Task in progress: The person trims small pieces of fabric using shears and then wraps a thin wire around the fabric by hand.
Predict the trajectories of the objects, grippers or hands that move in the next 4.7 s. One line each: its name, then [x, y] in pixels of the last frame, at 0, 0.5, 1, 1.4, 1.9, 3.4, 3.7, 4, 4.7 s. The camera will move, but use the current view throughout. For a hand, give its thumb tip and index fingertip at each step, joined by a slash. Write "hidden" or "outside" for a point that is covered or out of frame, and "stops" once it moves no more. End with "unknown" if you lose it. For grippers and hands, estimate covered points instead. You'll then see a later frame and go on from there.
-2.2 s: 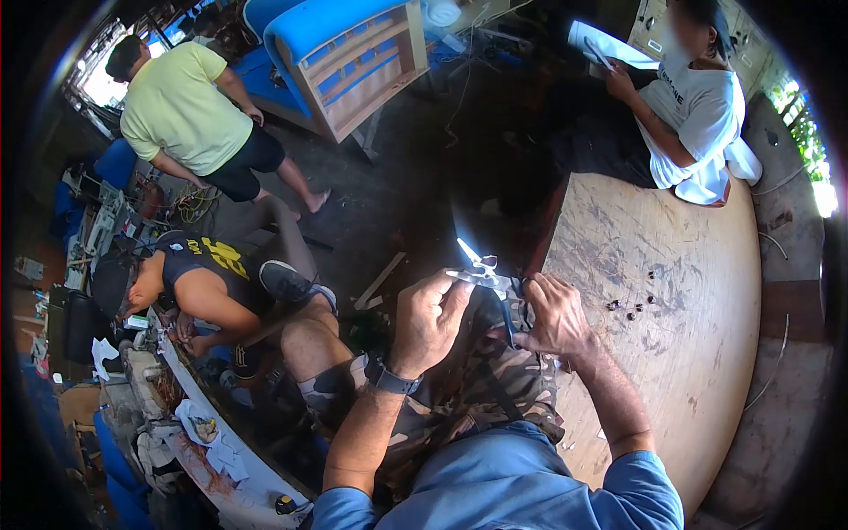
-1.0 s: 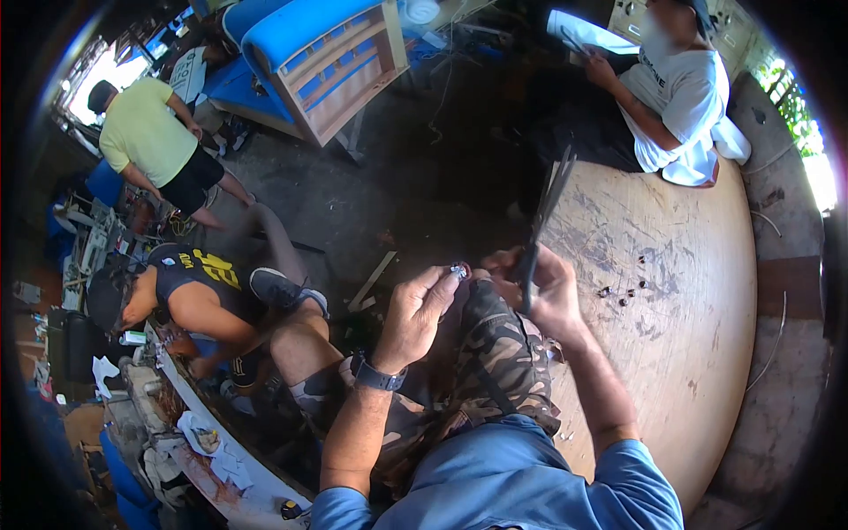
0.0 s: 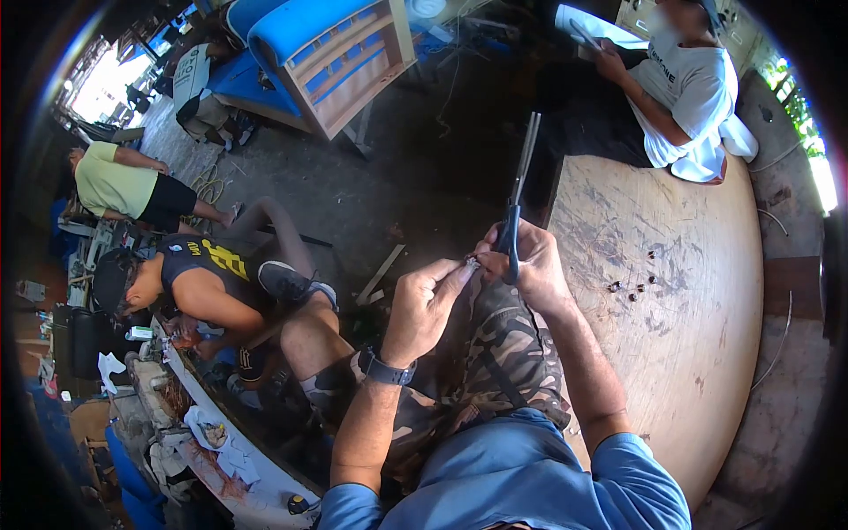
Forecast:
black-handled shears: [514, 205] [489, 265] [508, 267] [546, 221] [526, 216] [496, 269] [544, 253] [555, 295] [671, 288]
small fabric-covered button: [472, 262] [458, 251] [466, 260] [474, 258] [470, 270] [465, 262] [490, 286] [519, 334] [644, 302]
left hand: [469, 271]/[470, 274] [453, 264]/[457, 256] [459, 267]/[460, 260] [470, 262]/[483, 275] [457, 269]/[476, 297] [463, 269]/[468, 266] [487, 292]/[483, 292] [518, 332]/[516, 329] [579, 269]/[577, 267]
right hand: [481, 258]/[491, 244] [485, 322]/[520, 273] [514, 311]/[540, 283] [496, 269]/[508, 250] [484, 274]/[495, 256] [502, 322]/[527, 274] [519, 307]/[533, 292] [535, 329]/[539, 321] [650, 301]/[659, 303]

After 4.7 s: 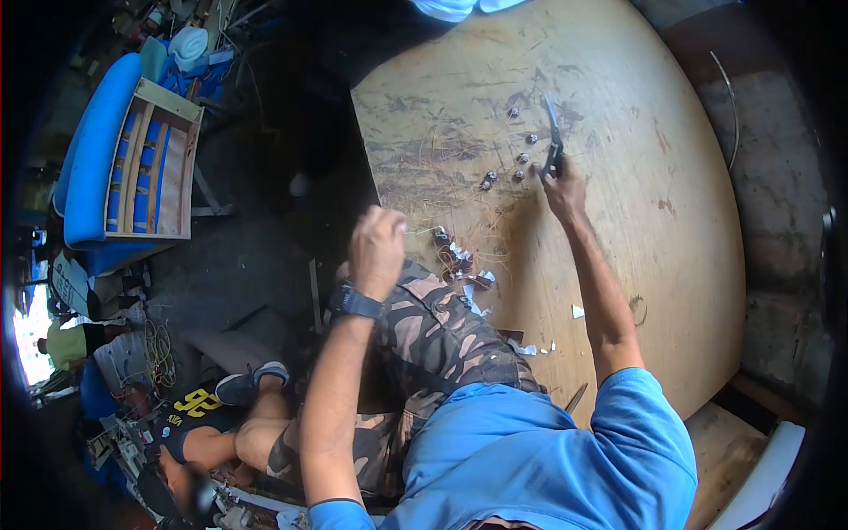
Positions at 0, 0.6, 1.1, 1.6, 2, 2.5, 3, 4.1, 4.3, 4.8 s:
black-handled shears: [555, 138] [513, 230] [485, 287] [459, 301] [456, 301] [482, 283] [453, 233] [251, 310] [241, 275] [266, 336]
brown fabric piece with thin wire: [441, 237] [437, 240] [428, 256] [416, 262] [415, 267] [414, 266] [421, 275] [254, 357] [248, 355] [247, 345]
left hand: [402, 223]/[400, 221] [436, 241]/[436, 232] [435, 263]/[435, 238] [424, 267]/[420, 249] [427, 271]/[419, 252] [425, 273]/[417, 250] [438, 276]/[420, 247] [232, 359]/[278, 340] [241, 354]/[264, 355] [252, 341]/[266, 337]
right hand: [538, 169]/[552, 163] [495, 268]/[505, 258] [499, 318]/[483, 328] [482, 304]/[467, 331] [474, 302]/[462, 325] [469, 322]/[472, 312] [436, 277]/[436, 258] [261, 361]/[249, 336] [255, 346]/[247, 317] [265, 351]/[251, 345]

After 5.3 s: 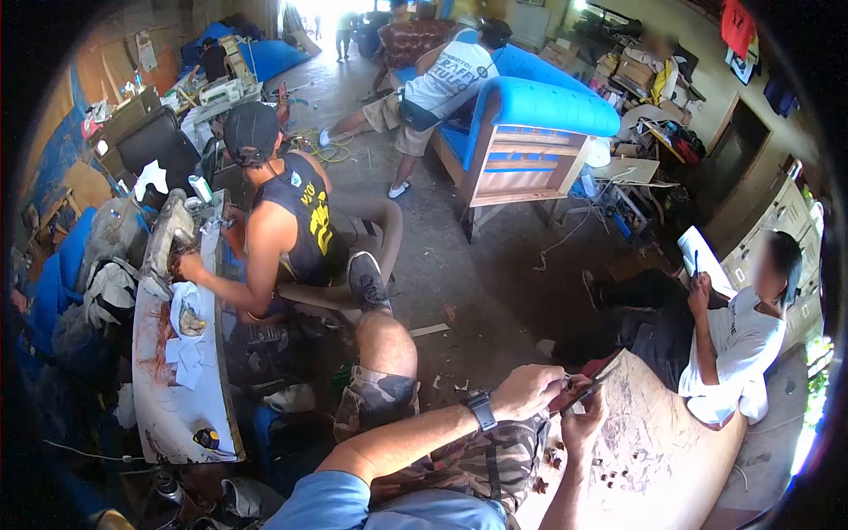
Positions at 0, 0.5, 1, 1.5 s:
black-handled shears: [592, 384] [600, 382] [621, 366] [597, 356]
left hand: [560, 384]/[554, 386] [567, 382]/[558, 384] [547, 338]/[552, 346] [566, 369]/[567, 356]
right hand: [561, 393]/[576, 384] [569, 389]/[583, 382] [586, 376]/[597, 370] [576, 378]/[588, 377]

